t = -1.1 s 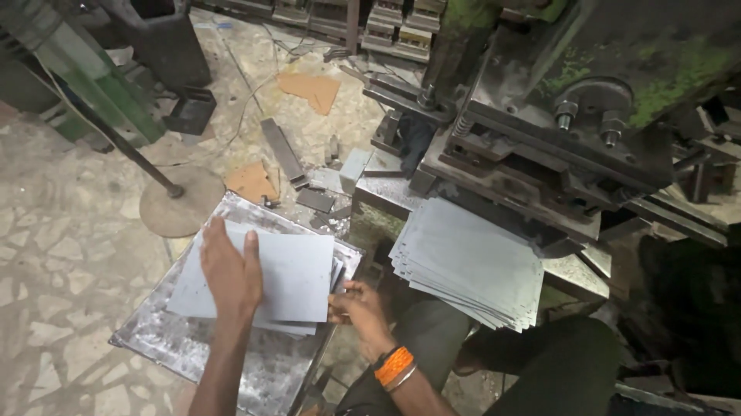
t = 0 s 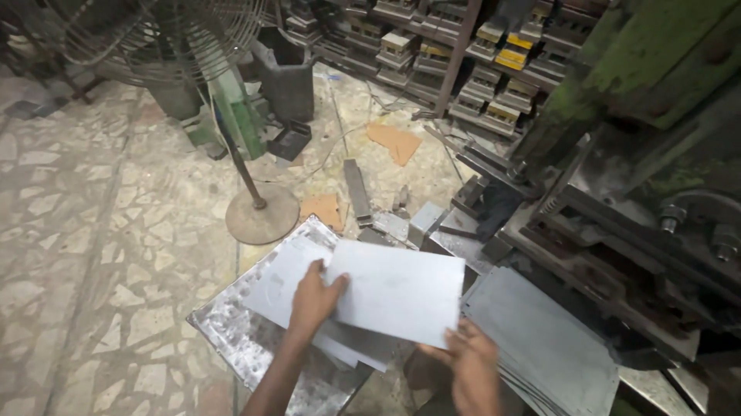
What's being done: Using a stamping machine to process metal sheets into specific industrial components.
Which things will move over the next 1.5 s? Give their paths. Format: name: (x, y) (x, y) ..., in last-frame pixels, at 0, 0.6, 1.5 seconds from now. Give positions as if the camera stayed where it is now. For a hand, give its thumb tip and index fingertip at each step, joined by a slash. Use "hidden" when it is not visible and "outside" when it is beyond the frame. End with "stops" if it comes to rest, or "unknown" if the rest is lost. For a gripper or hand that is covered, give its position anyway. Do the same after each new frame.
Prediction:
gray rectangular metal sheet: (396, 291) (539, 332) (512, 331)
left hand: (344, 278)/(327, 266) (483, 314)/(488, 310) (512, 312)/(517, 316)
right hand: (456, 335)/(450, 321) (542, 383)/(540, 368) (568, 269)/(556, 260)

